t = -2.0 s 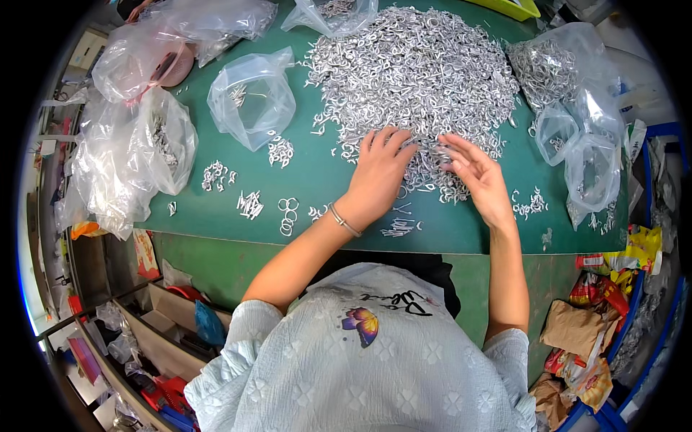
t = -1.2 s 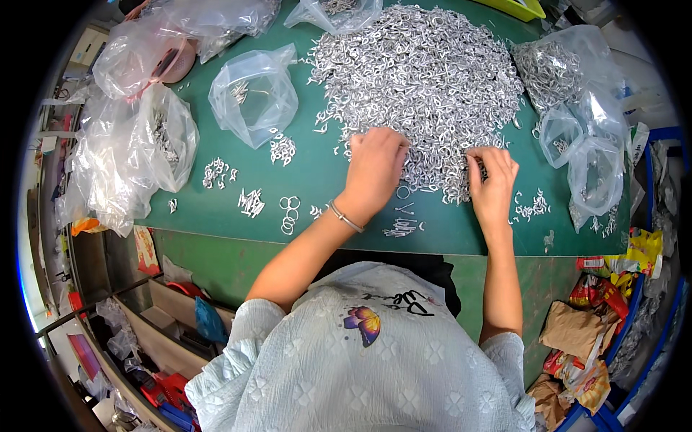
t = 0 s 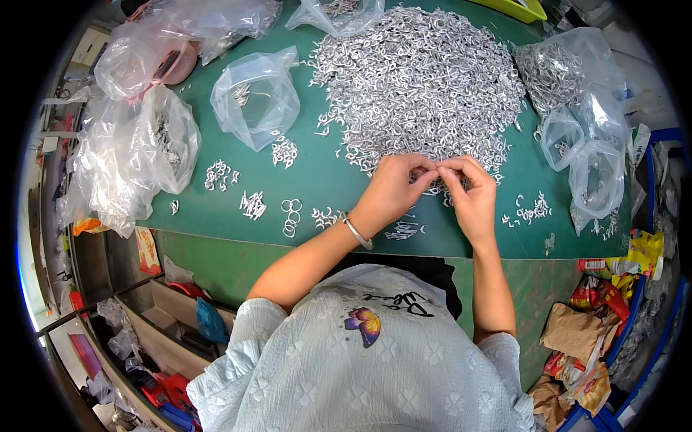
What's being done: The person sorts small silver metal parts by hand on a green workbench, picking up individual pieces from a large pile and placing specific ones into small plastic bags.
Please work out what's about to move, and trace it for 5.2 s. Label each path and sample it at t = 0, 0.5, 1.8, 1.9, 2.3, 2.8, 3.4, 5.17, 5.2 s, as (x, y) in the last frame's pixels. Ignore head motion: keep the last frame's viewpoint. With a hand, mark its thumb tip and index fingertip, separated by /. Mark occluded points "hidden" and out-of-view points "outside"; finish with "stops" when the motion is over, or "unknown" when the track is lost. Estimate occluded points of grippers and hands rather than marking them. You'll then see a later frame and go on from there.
small silver metal part: (437, 166) (468, 153) (571, 220) (593, 229) (598, 224) hidden hidden hidden hidden
left hand: (431, 180)/(434, 171) (429, 156)/(430, 153) (421, 159)/(421, 153) (409, 153)/(410, 151) (409, 147)/(415, 142) (419, 166)/(429, 149) (397, 154)/(403, 138) (429, 180)/(441, 161) (430, 183)/(442, 166)
right hand: (441, 173)/(439, 161) (468, 158)/(467, 153) (570, 226)/(566, 221) (591, 234)/(590, 227) (599, 226)/(601, 226) (508, 185)/(517, 166) (475, 148)/(473, 142) (452, 173)/(455, 149) (445, 179)/(449, 152)

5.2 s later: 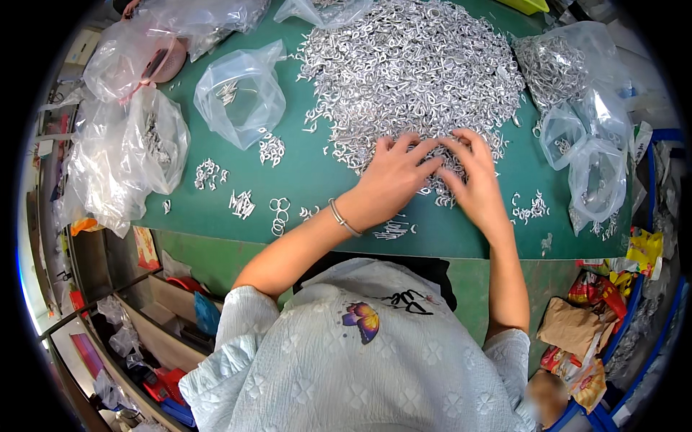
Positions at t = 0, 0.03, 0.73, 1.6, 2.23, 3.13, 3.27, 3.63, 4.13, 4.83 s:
left hand: (421, 176)/(433, 158) (422, 179)/(435, 162) (384, 125)/(390, 116) (400, 157)/(405, 146) (397, 177)/(401, 169) (403, 238)/(415, 216) (403, 239)/(415, 217) (376, 157)/(384, 123) (349, 111)/(349, 94) (362, 159)/(363, 147)
right hand: (445, 170)/(449, 145) (437, 175)/(442, 148) (442, 165)/(438, 152) (449, 157)/(451, 152) (436, 187)/(433, 178) (444, 224)/(447, 218) (450, 217)/(453, 205) (388, 157)/(385, 123) (447, 143)/(446, 133) (445, 157)/(448, 151)

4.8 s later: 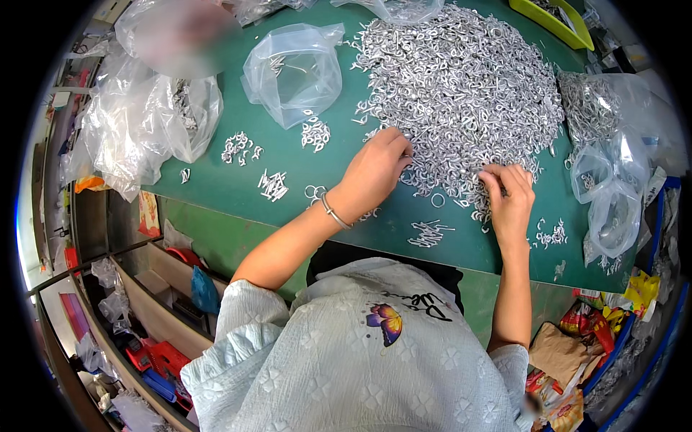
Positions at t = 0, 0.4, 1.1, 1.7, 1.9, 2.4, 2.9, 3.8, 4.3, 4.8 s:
thin silver metal pin: hidden hidden hidden (504, 180) (504, 180) (500, 188) (465, 208) (447, 239) (449, 246) (373, 183)
left hand: (406, 160)/(410, 148) (409, 149)/(413, 139) (411, 161)/(411, 152) (419, 167)/(428, 160) (417, 175)/(426, 173) (430, 235)/(457, 229) (455, 206)/(461, 201) (431, 238)/(439, 234) (438, 244)/(438, 247) (359, 189)/(363, 185)
right hand: (486, 173)/(491, 168) (479, 178)/(485, 166) (489, 184)/(493, 174) (507, 183)/(507, 171) (507, 185)/(507, 176) (502, 188)/(501, 184) (472, 205)/(470, 199) (453, 245)/(452, 241) (450, 254)/(452, 253) (468, 219)/(471, 220)

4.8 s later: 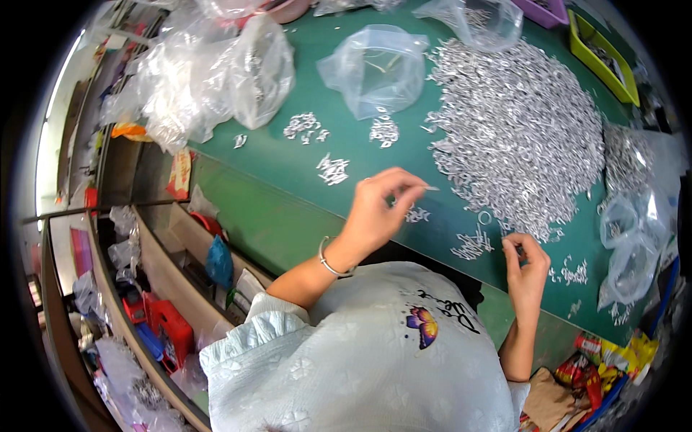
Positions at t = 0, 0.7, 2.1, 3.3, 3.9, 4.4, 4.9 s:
left hand: (418, 191)/(422, 188) (454, 242)/(467, 223) (452, 260)/(482, 252) (455, 254)/(489, 248) (462, 253)/(488, 244) (505, 196)/(528, 175) (476, 159)/(493, 143)
right hand: (507, 241)/(509, 242) (492, 243)/(495, 242) (499, 183)/(501, 162) (507, 182)/(526, 159) (517, 202)/(526, 185) (493, 230)/(501, 201) (540, 213)/(546, 200)

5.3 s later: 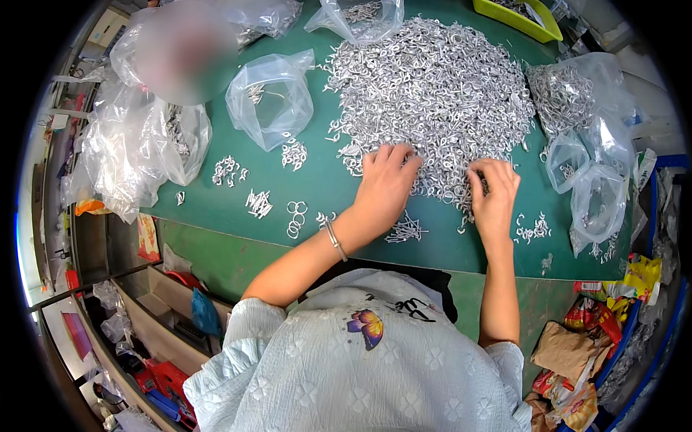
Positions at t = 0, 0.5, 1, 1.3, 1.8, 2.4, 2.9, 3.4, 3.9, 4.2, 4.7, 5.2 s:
thin silver metal pin: hidden hidden hidden (487, 174) (436, 211) hidden hidden hidden hidden hidden hidden hidden
left hand: (410, 178)/(422, 160) (417, 146)/(421, 141) (418, 148)/(421, 141) (420, 145)/(424, 140) (422, 184)/(430, 178) (421, 251)/(434, 237) (421, 252)/(432, 242) (420, 251)/(429, 243) (418, 252)/(429, 243) (416, 202)/(427, 188) (424, 134)/(425, 128) (397, 140)/(396, 135)
right hand: (469, 174)/(472, 171) (440, 224)/(445, 218) (484, 188)/(486, 187) (485, 186)/(484, 177) (442, 206)/(445, 201) (479, 171)/(485, 161) (468, 137)/(483, 117) (422, 192)/(427, 160) (431, 195)/(431, 166) (458, 187)/(458, 173) (443, 180)/(451, 172) (481, 158)/(478, 154)

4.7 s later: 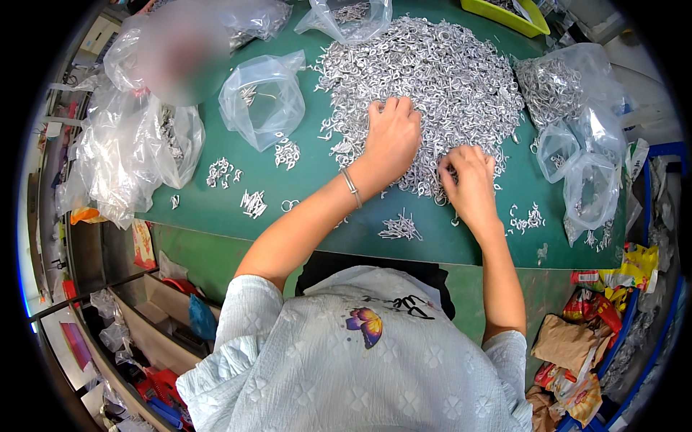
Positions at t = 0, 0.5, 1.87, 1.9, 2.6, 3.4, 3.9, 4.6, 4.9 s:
thin silver metal pin: hidden (395, 130) (427, 175) (424, 172) hidden hidden hidden hidden hidden
left hand: (414, 130)/(415, 124) (388, 136)/(388, 131) (425, 175)/(428, 172) (423, 173)/(426, 172) (425, 179)/(433, 176) (415, 235)/(419, 218) (411, 245)/(414, 229) (411, 231)/(414, 208) (413, 238)/(421, 222)
right hand: (435, 174)/(443, 166) (472, 151)/(469, 147) (448, 178)/(446, 176) (453, 173)/(451, 171) (475, 150)/(468, 153) (467, 148)/(466, 145) (477, 140)/(478, 138) (447, 181)/(449, 180) (438, 189)/(440, 183)

